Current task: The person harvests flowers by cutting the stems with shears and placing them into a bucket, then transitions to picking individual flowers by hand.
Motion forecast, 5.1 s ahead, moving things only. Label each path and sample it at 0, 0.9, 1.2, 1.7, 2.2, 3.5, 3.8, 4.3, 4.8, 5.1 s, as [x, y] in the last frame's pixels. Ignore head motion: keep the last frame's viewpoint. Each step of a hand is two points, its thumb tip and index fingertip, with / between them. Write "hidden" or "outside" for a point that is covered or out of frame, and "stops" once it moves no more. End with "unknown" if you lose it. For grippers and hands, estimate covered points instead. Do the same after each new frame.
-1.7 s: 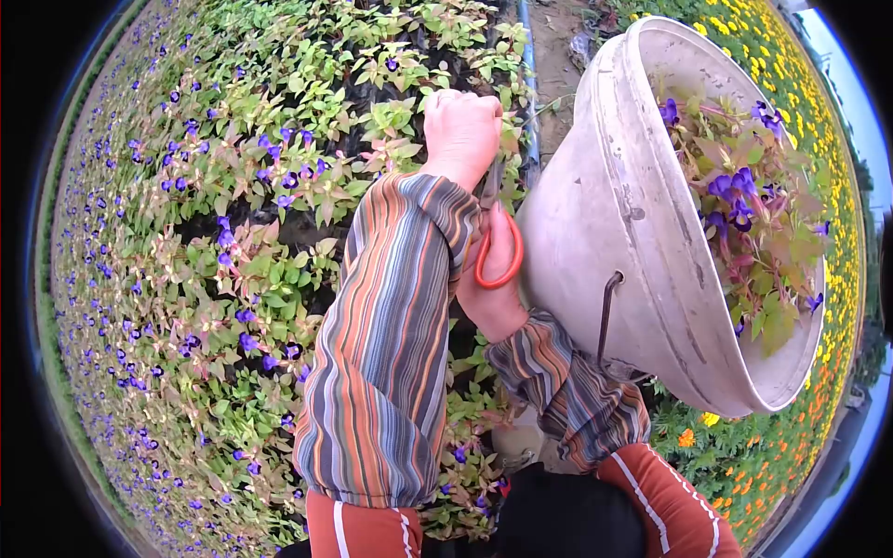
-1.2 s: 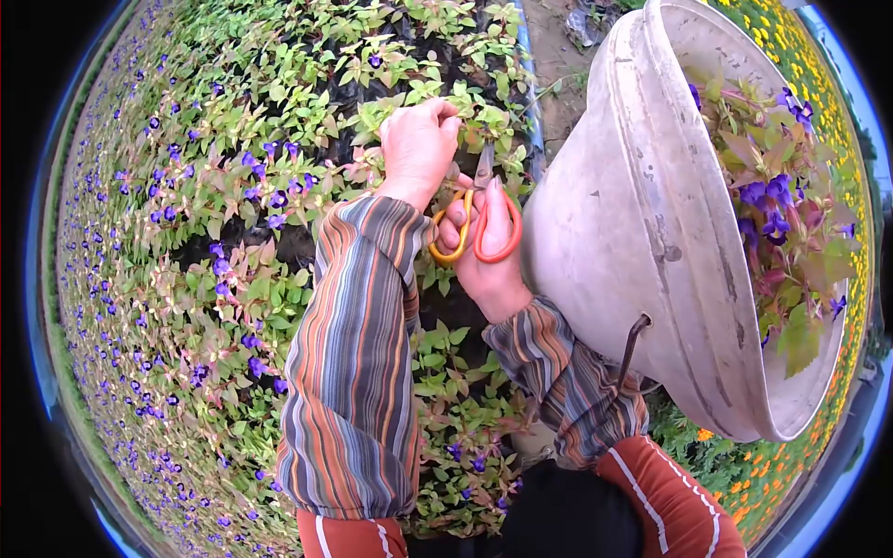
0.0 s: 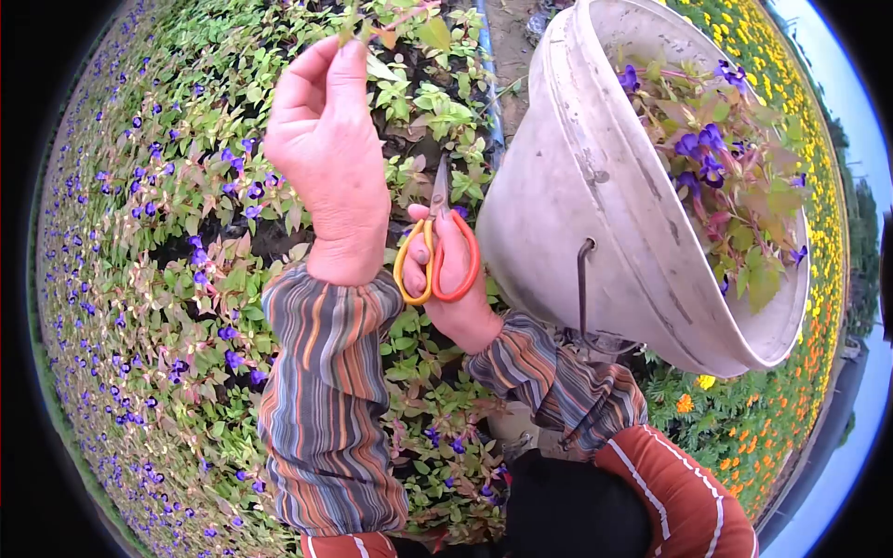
shears with orange and yellow handles: [438, 234] [391, 447] [364, 434] [343, 427] [341, 409] [288, 350] [273, 344] [272, 341] [271, 337] [274, 325]
bunch of purple flowers: hidden [292, 399] [266, 355] [256, 363] [261, 366] hidden [201, 282] [195, 304] [200, 311] [192, 310]
left hand: [362, 46]/[357, 36] [282, 414]/[259, 395] [274, 364]/[265, 355] [262, 369]/[255, 361] [267, 370]/[261, 362] [231, 299]/[185, 284] [212, 282]/[204, 279] [206, 299]/[203, 298] stops
right hand: [452, 212]/[413, 214] [390, 437]/[364, 437] [354, 420]/[339, 430] [320, 412]/[326, 426] [321, 390]/[319, 410] [263, 343]/[280, 350] [251, 328]/[258, 343] [251, 319]/[257, 344] [251, 314]/[258, 338] [256, 301]/[259, 327]

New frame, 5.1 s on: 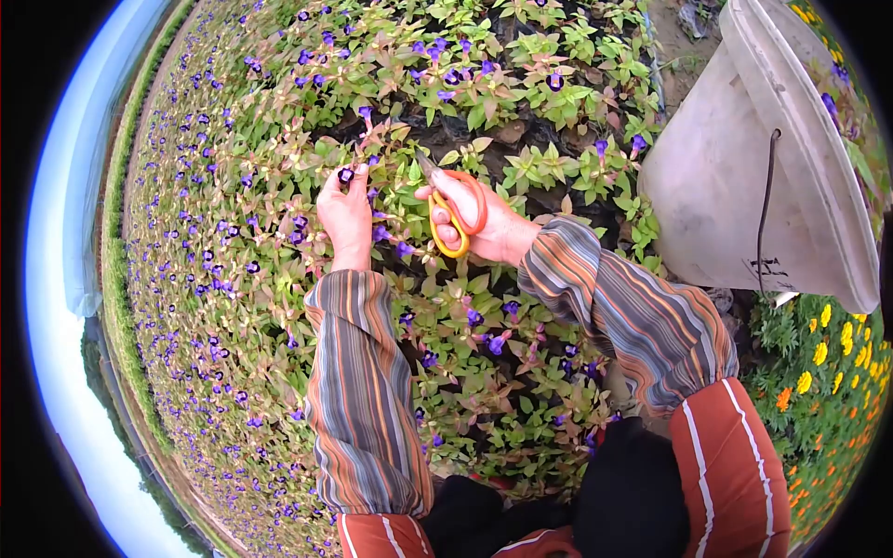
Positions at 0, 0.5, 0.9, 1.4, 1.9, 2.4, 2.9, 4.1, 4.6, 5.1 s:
shears with orange and yellow handles: [445, 199] [433, 181] [435, 174] [440, 206] [434, 239] [434, 229] [424, 218] [427, 187] [426, 194] [471, 131]
bunch of purple flowers: [349, 172] [355, 138] [383, 123] [334, 169] [329, 185] [328, 188] [324, 183] [342, 150] [348, 151] [334, 157]
left hand: [363, 167]/[363, 170] [369, 142]/[358, 133] [400, 129]/[386, 133] [352, 153]/[349, 151] [345, 168]/[341, 167] [342, 171]/[340, 172] [340, 169]/[339, 173] [365, 141]/[363, 143] [369, 149]/[365, 147] [353, 145]/[353, 138]
right hand: [437, 168]/[425, 200] [423, 149]/[404, 184] [419, 146]/[406, 180] [431, 172]/[415, 209] [421, 207]/[412, 240] [418, 202]/[413, 231] [411, 186]/[404, 222] [411, 160]/[406, 190] [412, 167]/[405, 195] [471, 100]/[441, 129]

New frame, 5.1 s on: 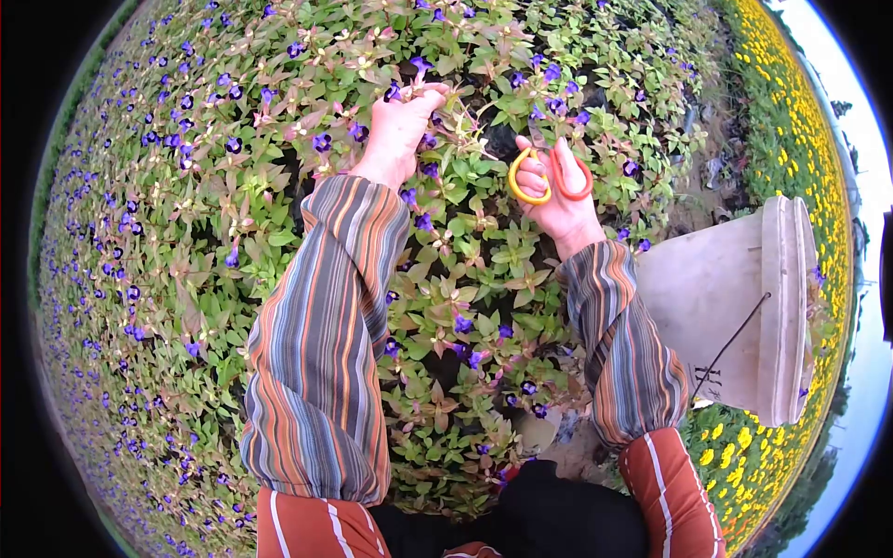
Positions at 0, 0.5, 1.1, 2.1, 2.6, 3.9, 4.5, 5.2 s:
shears with orange and yellow handles: [547, 160] [550, 159] [551, 158] [504, 144] [454, 112] [458, 53] [411, 11] [286, 369]
bunch of purple flowers: [413, 92] [443, 88] [532, 78] [310, 436] [248, 441] [269, 437] [274, 436] [316, 454]
left hand: [442, 96]/[444, 90] [475, 93]/[471, 93] [540, 92]/[530, 85] [318, 451]/[313, 426] [251, 451]/[249, 433] [273, 450]/[272, 426] [276, 448]/[277, 430] [331, 477]/[332, 453]
right hand: [566, 138]/[522, 141] [568, 135]/[524, 140] [558, 130]/[538, 142] [478, 134]/[493, 149] [431, 108]/[464, 115] [448, 60]/[459, 36] [407, 6]/outside [282, 388]/[277, 337]

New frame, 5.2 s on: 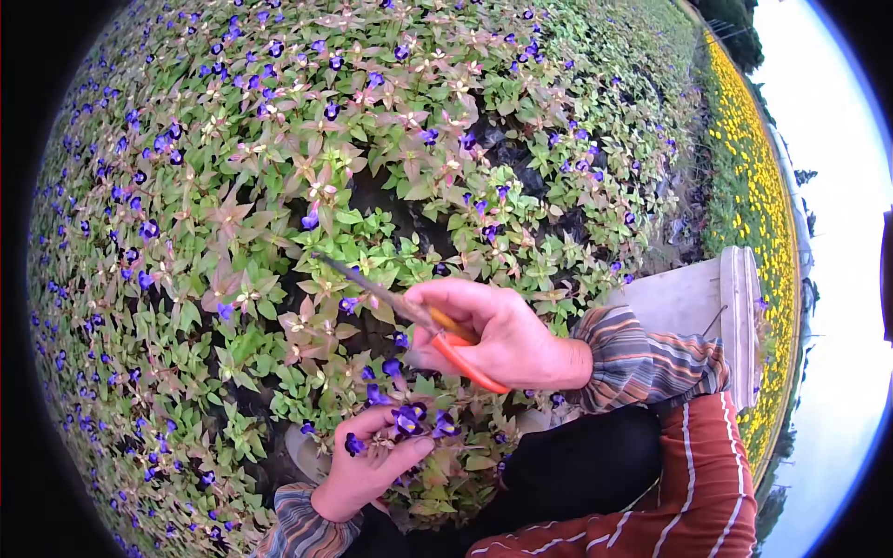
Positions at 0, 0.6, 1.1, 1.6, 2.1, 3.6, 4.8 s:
shears with orange and yellow handles: [426, 324] [551, 160] [548, 152] [546, 153] [591, 117] [596, 259] [607, 256]
bunch of purple flowers: [405, 427] [395, 437] [397, 431] [398, 431] [398, 428] [407, 458] [401, 458]
left hand: [426, 447]/[421, 424] [411, 455]/[403, 441] [415, 449]/[406, 435] [415, 449]/[409, 433] [417, 444]/[412, 425] [436, 469]/[426, 433] [432, 467]/[422, 433]
right hand: [423, 341]/[412, 294] [531, 152]/[554, 170] [529, 143]/[555, 158] [531, 148]/[557, 153] [574, 116]/[591, 109] [585, 242]/[584, 260] [596, 248]/[612, 252]

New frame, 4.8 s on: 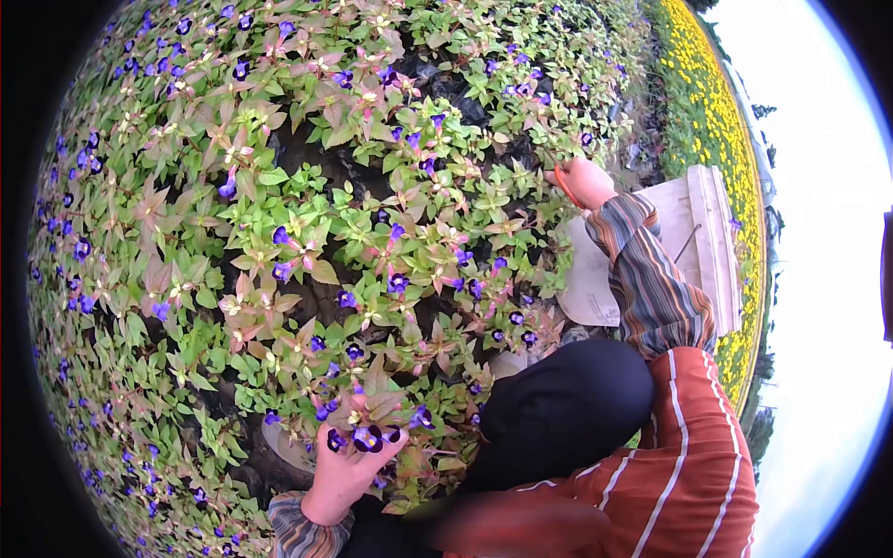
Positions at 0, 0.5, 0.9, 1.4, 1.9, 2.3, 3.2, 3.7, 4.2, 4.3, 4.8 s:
shears with orange and yellow handles: [562, 181] [590, 125] [560, 132] [557, 135] [537, 118] [318, 334] [284, 326] [260, 320] [233, 332] stops
bunch of purple flowers: [368, 434] [360, 425] [368, 406] [377, 403] [345, 409] [278, 418] [198, 330] [178, 349] [155, 356] [155, 356] [159, 365]
left hand: [403, 439]/[385, 401] [395, 428]/[375, 393] [401, 410]/[381, 378] [410, 408]/[394, 378] [378, 410]/[353, 350] [303, 416]/[276, 369] [171, 352]/[159, 281] [174, 352]/[158, 332] [163, 346]/[158, 353] stops
right hand: [550, 173]/[568, 177] [585, 120]/[590, 113] [561, 135]/[559, 123] [551, 140]/[554, 127] [510, 135]/[514, 106] [304, 356]/[300, 312] [750, 553]/[815, 510] [242, 295]/[237, 327] [195, 312]/[220, 357] [197, 311]/[221, 355] [201, 315]/[222, 353]

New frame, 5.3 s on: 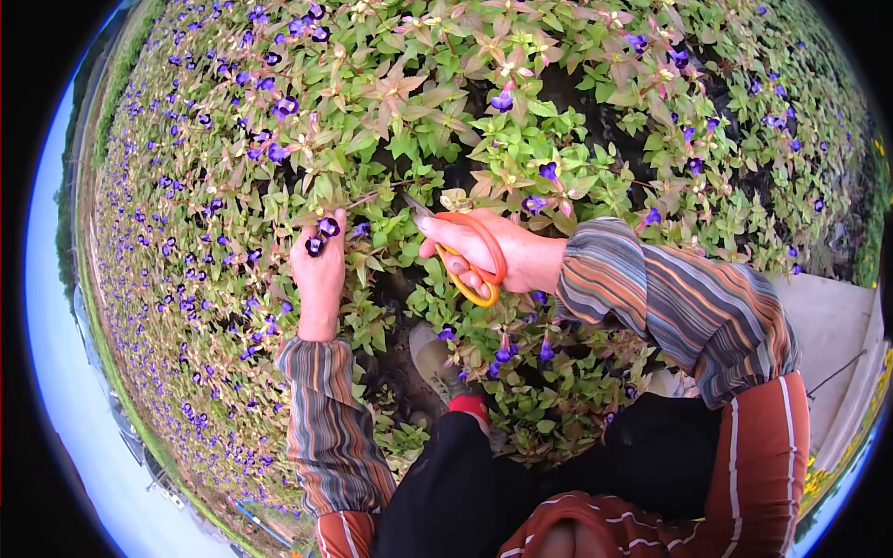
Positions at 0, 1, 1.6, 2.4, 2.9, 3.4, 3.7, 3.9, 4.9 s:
shears with orange and yellow handles: [452, 243] [446, 244] [442, 240] [444, 235] [412, 221] [398, 227] [390, 221] [398, 219] [395, 213]
bunch of purple flowers: [326, 233] [351, 243] [335, 245] [310, 228] [279, 172] [264, 213] [262, 212] [260, 213] [284, 190]
left hand: [342, 214]/[338, 238] [356, 239]/[351, 223] [342, 227]/[336, 213] [334, 218]/[332, 208] [304, 162]/[297, 155] [275, 196]/[275, 191] [277, 196]/[278, 189] [276, 199]/[273, 192] [300, 183]/[302, 172]
right hand: [423, 220]/[433, 255] [418, 215]/[425, 253] [414, 210]/[422, 253] [414, 207]/[418, 245] [383, 184]/[382, 233] [366, 197]/[372, 238] [358, 189]/[362, 227] [366, 189]/[368, 229] [363, 187]/[369, 227]

